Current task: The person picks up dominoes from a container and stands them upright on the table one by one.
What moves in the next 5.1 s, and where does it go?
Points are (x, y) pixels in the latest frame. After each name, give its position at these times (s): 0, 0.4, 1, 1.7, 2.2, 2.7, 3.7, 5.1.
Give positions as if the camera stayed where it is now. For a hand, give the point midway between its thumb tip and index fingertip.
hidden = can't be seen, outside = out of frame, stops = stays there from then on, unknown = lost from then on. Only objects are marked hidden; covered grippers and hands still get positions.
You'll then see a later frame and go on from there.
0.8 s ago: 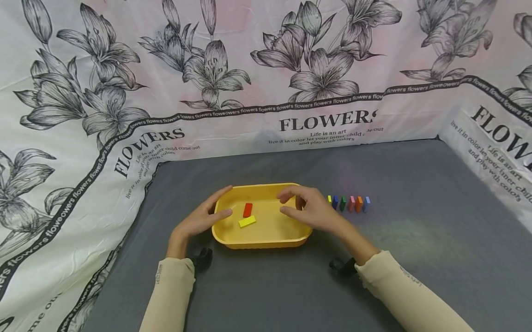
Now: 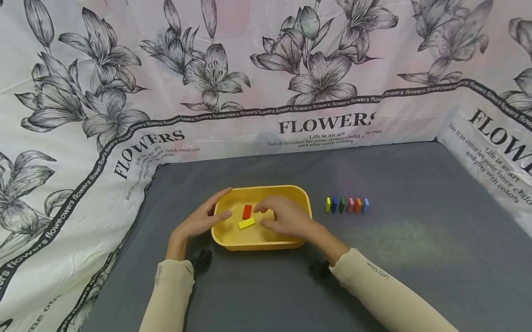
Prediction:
yellow domino: (247, 223) (247, 223) (245, 222) (247, 224) (250, 225) (258, 220) (268, 206) (325, 189)
right hand: (262, 217) (253, 222) (251, 225) (254, 225) (257, 227) (258, 221) (270, 205) (328, 186)

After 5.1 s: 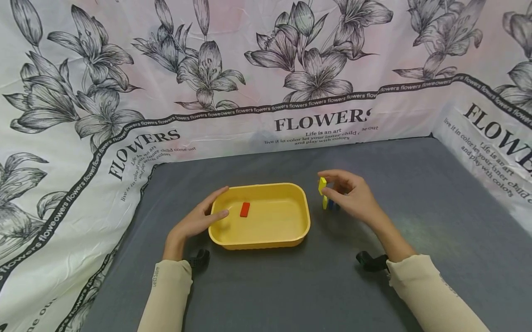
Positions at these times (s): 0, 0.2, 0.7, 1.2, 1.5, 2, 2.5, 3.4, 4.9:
yellow domino: (322, 186) (333, 184) (364, 184) (375, 192) (373, 198) (370, 202) stops
right hand: (324, 183) (335, 182) (365, 182) (376, 190) (374, 196) (372, 200) (372, 201) (357, 192) (273, 196)

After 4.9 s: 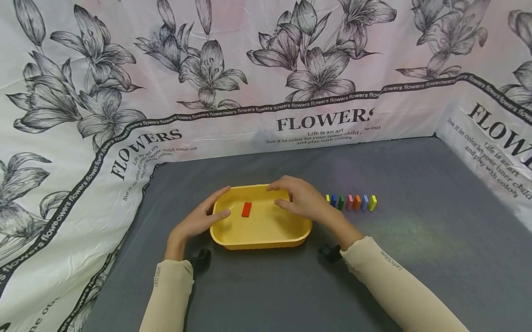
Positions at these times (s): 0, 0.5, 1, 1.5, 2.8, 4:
red domino: (246, 209) (246, 209) (246, 209) (246, 212) (255, 207) (316, 179)
right hand: (275, 196) (262, 203) (250, 210) (250, 215) (256, 209) (317, 182)

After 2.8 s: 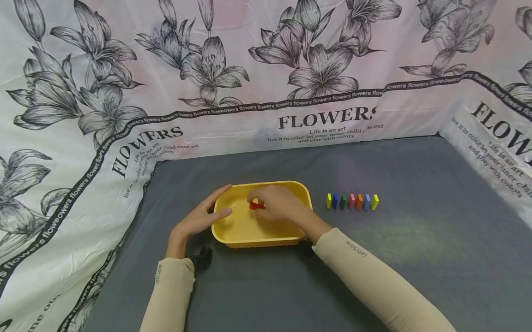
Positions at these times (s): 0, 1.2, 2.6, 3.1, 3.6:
red domino: (256, 206) (318, 178) (384, 199) stops
right hand: (257, 207) (319, 181) (386, 197) stops

